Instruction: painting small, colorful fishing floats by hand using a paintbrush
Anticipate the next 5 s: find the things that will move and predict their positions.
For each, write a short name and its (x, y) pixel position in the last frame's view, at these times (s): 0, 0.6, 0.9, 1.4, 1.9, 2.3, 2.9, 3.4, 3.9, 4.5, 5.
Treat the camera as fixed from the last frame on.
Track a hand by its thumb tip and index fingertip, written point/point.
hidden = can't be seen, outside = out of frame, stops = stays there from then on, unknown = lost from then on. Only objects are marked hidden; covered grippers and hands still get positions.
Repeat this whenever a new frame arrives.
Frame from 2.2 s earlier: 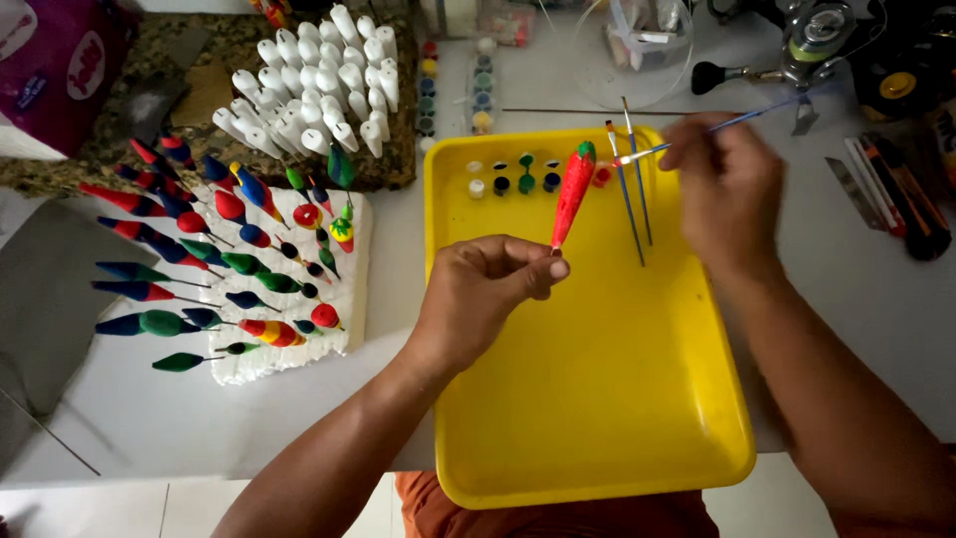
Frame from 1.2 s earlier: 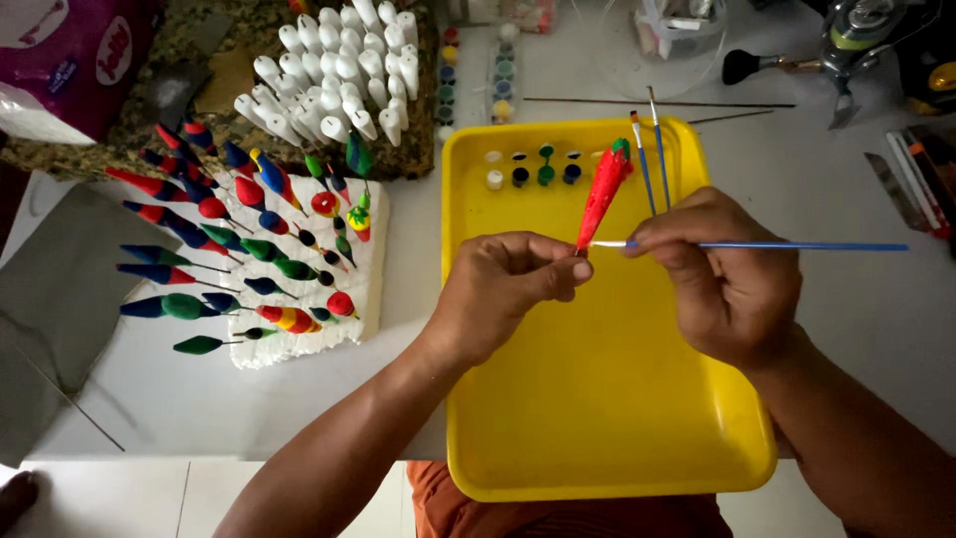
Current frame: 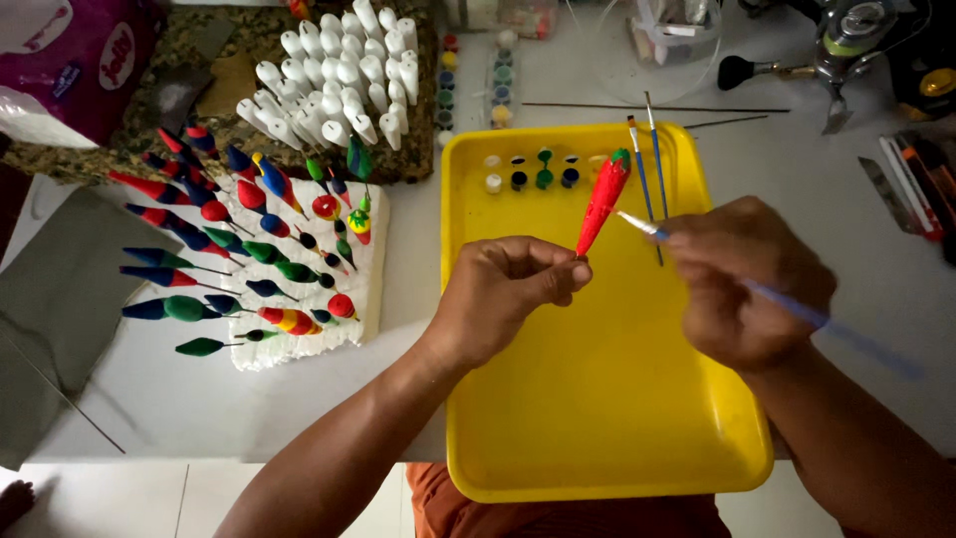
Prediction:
blue paintbrush with red-stained tip: (765, 291) (739, 300) (735, 311) (733, 313) (766, 317) (755, 309) (742, 316) (796, 309) (830, 259) (689, 327) (718, 322)
right hand: (689, 259)/(681, 240) (659, 264)/(664, 243) (662, 277)/(664, 254) (656, 276)/(654, 258) (692, 286)/(692, 256) (687, 271)/(684, 248) (677, 281)/(668, 265) (732, 267)/(716, 267) (807, 240)/(774, 259) (651, 313)/(642, 296) (667, 304)/(656, 279)

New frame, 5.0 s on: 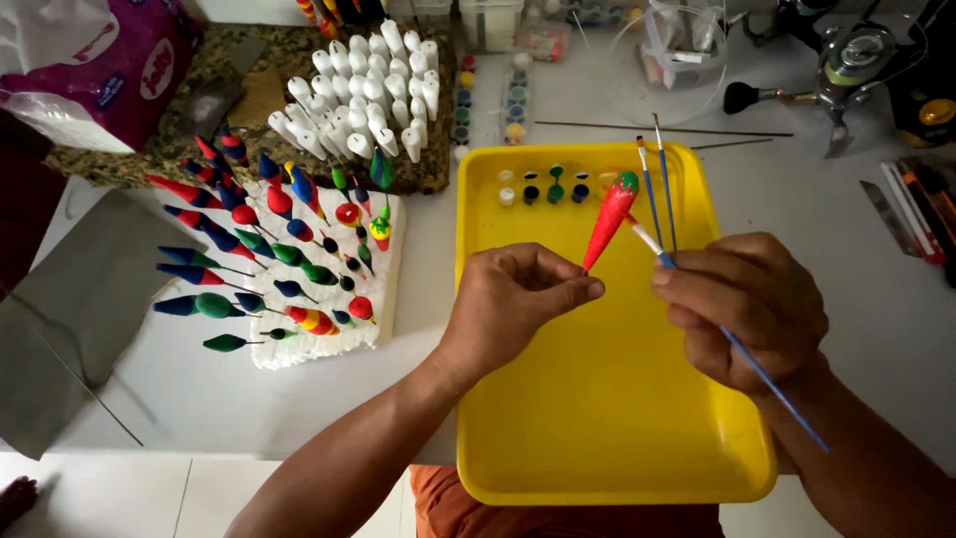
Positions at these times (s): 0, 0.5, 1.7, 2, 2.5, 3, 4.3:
blue paintbrush with red-stained tip: (723, 329) (693, 355) (702, 348) (692, 346) (677, 358) (675, 356) (703, 341)
right hand: (675, 311)/(664, 287) (643, 331)/(629, 313) (661, 324)/(643, 301) (649, 327)/(630, 296) (630, 336)/(613, 316) (623, 332)/(615, 306) (658, 323)/(639, 294)

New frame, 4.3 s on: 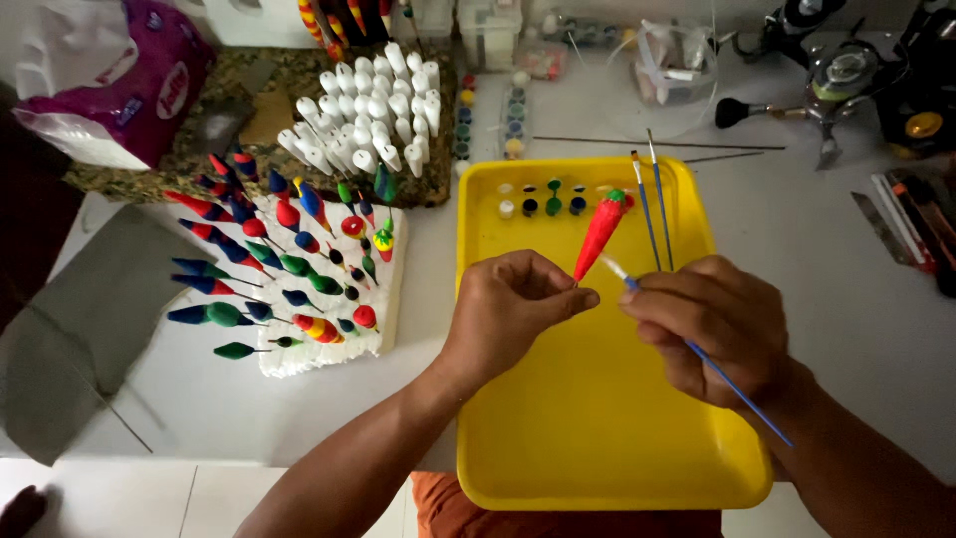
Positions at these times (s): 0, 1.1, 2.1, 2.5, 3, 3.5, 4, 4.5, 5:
red fishing float with green top: (600, 233) (644, 312) (627, 256) (635, 286) (594, 283) (582, 283) (584, 287) (583, 287) (598, 291)
blue paintbrush with red-stained tip: (692, 345) (906, 182) (827, 298) (807, 222) (779, 236) (747, 247) (744, 250) (744, 249) (768, 251)
left hand: (594, 295)/(565, 297) (590, 300)/(593, 305) (613, 314)/(594, 310) (597, 315)/(579, 311) (552, 320)/(537, 313) (541, 315)/(526, 309) (542, 316)/(525, 309) (545, 320)/(526, 310) (559, 325)/(538, 316)
right hand: (648, 328)/(631, 301) (885, 152)/(851, 132) (790, 262)/(749, 253) (786, 218)/(722, 192) (758, 246)/(722, 237) (721, 256)/(690, 249) (715, 259)/(686, 255) (715, 259)/(684, 254) (685, 276)/(682, 263)

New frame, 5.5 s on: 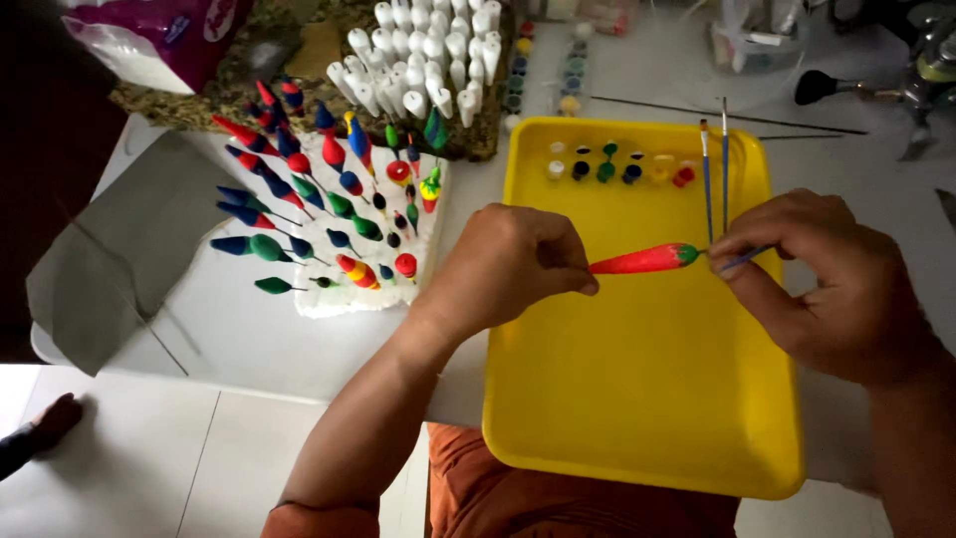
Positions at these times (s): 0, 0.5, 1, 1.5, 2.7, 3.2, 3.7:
red fishing float with green top: (647, 260) (643, 260) (643, 256) (641, 253) (659, 163) (431, 220) (431, 222)
blue paintbrush with red-stained tip: (807, 232) (815, 223) (816, 217) (811, 207) (789, 102) (460, 149) (457, 150)
left hand: (593, 287)/(578, 278) (595, 283)/(577, 274) (596, 284)/(578, 275) (590, 282)/(575, 271) (607, 326)/(581, 286) (612, 407)/(600, 370) (614, 406)/(601, 366)
right hand: (721, 262)/(720, 253) (723, 255)/(724, 251) (720, 254)/(719, 248) (721, 245)/(717, 235) (726, 142)/(727, 134) (440, 212)/(441, 196) (433, 212)/(431, 192)

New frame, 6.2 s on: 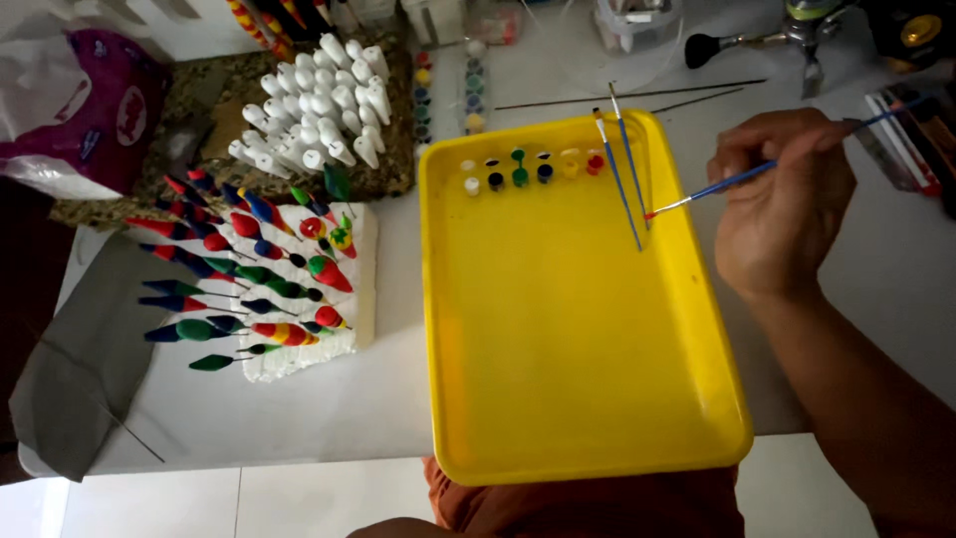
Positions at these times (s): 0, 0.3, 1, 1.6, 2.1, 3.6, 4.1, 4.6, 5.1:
blue paintbrush with red-stained tip: (777, 163) (742, 179) (449, 206) (442, 193) (449, 201) stops
right hand: (826, 137)/(753, 154) (694, 167)/(676, 156) (468, 222)/(442, 214) (462, 202)/(448, 206) (461, 203)/(448, 205) (763, 113)/(753, 106) (699, 162)/(693, 158) (678, 148)/(674, 142) (491, 107)/(489, 98)

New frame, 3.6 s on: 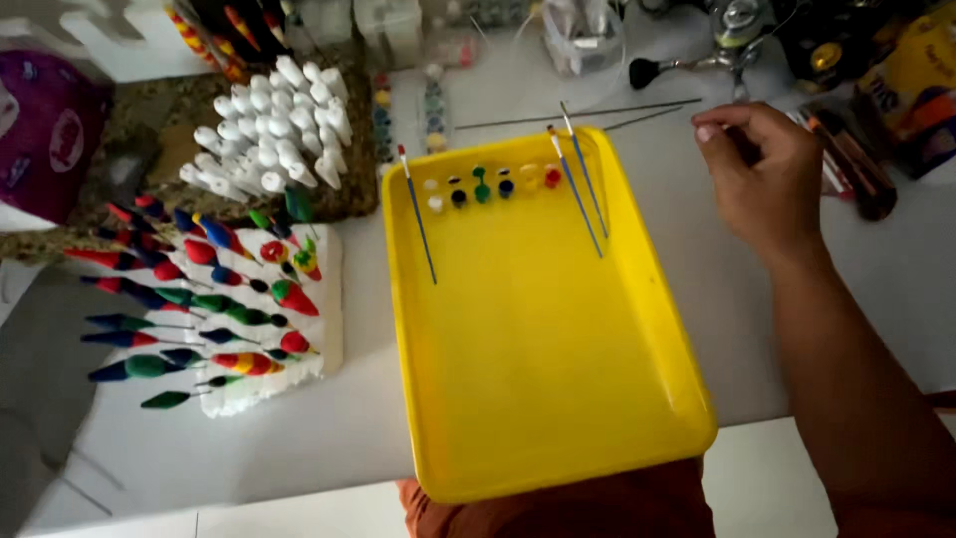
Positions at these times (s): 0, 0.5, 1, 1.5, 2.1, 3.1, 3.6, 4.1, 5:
unpainted white fishing float: hidden hidden hidden hidden hidden hidden (261, 105) (350, 157) (542, 269)
right hand: (706, 130)/(698, 124) (653, 175)/(648, 171) (634, 163)/(630, 157) (459, 126)/(456, 117) (259, 118)/(260, 112) (288, 108)/(275, 121) (275, 110)/(265, 113) unknown

